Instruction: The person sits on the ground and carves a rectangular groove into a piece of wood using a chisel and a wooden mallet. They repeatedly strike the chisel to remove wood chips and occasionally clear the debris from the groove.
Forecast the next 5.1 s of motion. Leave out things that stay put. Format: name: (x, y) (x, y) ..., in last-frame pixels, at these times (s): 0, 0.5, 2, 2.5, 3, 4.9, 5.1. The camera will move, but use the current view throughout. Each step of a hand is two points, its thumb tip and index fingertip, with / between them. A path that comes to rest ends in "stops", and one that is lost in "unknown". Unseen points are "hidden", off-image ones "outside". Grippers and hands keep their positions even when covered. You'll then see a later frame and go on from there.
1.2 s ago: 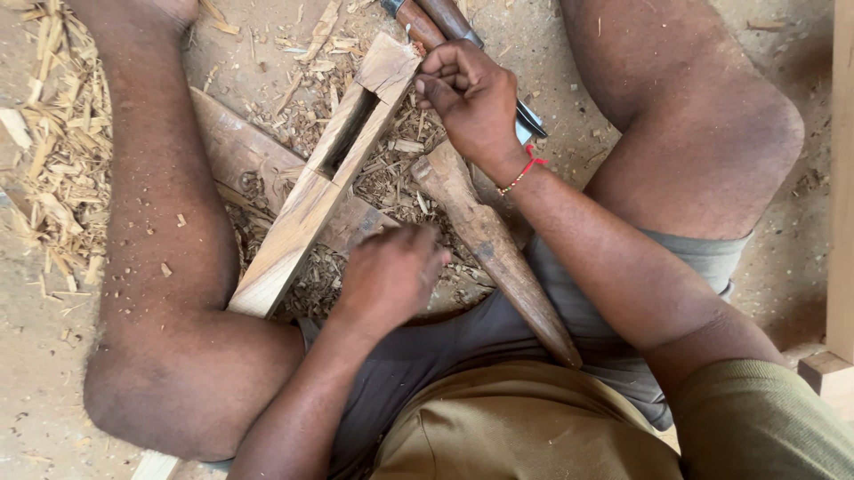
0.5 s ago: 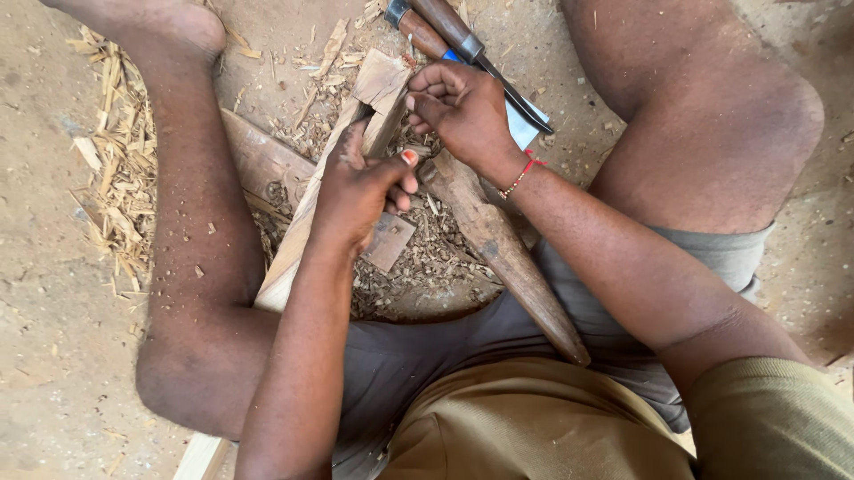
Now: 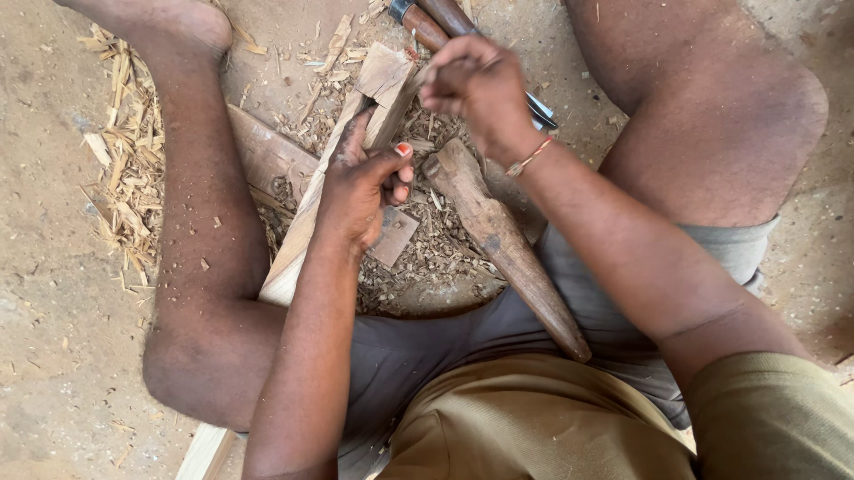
long wooden beam with a rectangular groove: (296, 245) (296, 245) (296, 245) (307, 212) (301, 258) (225, 292) (225, 292)
narrow chisel with a dark wooden handle: (464, 28) (464, 28) (464, 28) (464, 28) (471, 12) (230, 259) (233, 256)
left hand: (404, 153)/(367, 116) (408, 154)/(364, 113) (391, 174)/(361, 121) (337, 202)/(288, 150) (361, 214)/(345, 182) (397, 182)/(376, 163) (387, 184)/(386, 167)
right hand: (431, 67)/(433, 66) (420, 75)/(419, 68) (418, 80)/(422, 58) (528, 7)/(517, 3) (492, 38)/(496, 27) (151, 164)/(149, 141) (217, 228)/(219, 203)

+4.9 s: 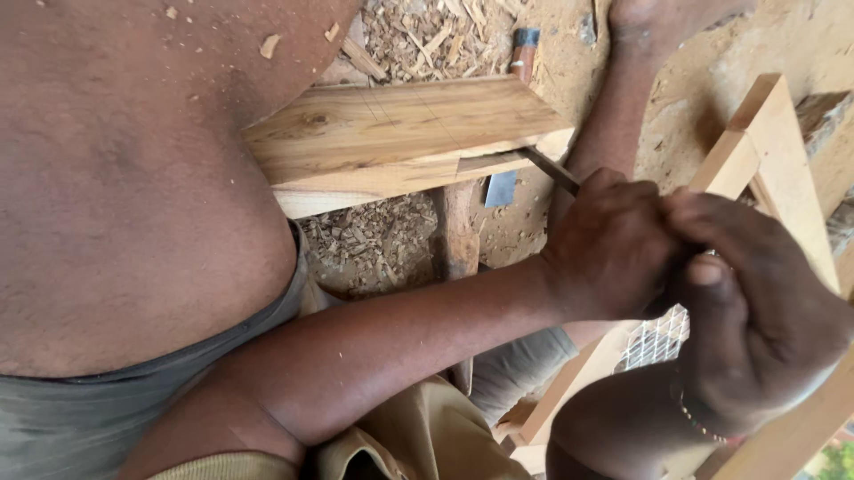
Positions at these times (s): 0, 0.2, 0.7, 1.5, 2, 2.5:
narrow chisel with a dark wooden handle: (621, 223) (621, 221) (638, 236) (601, 244) (558, 199) (601, 191)
left hand: (702, 278)/(692, 254) (709, 279)/(691, 261) (693, 254)/(690, 231) (685, 260)/(672, 254) (658, 224)/(662, 209) (645, 200)/(655, 184)
right hand: (611, 25)/(627, 10) (614, 175)/(623, 156) (602, 199)/(603, 179) (662, 240)/(642, 216) (618, 200)/(599, 185) (632, 197)/(625, 172)

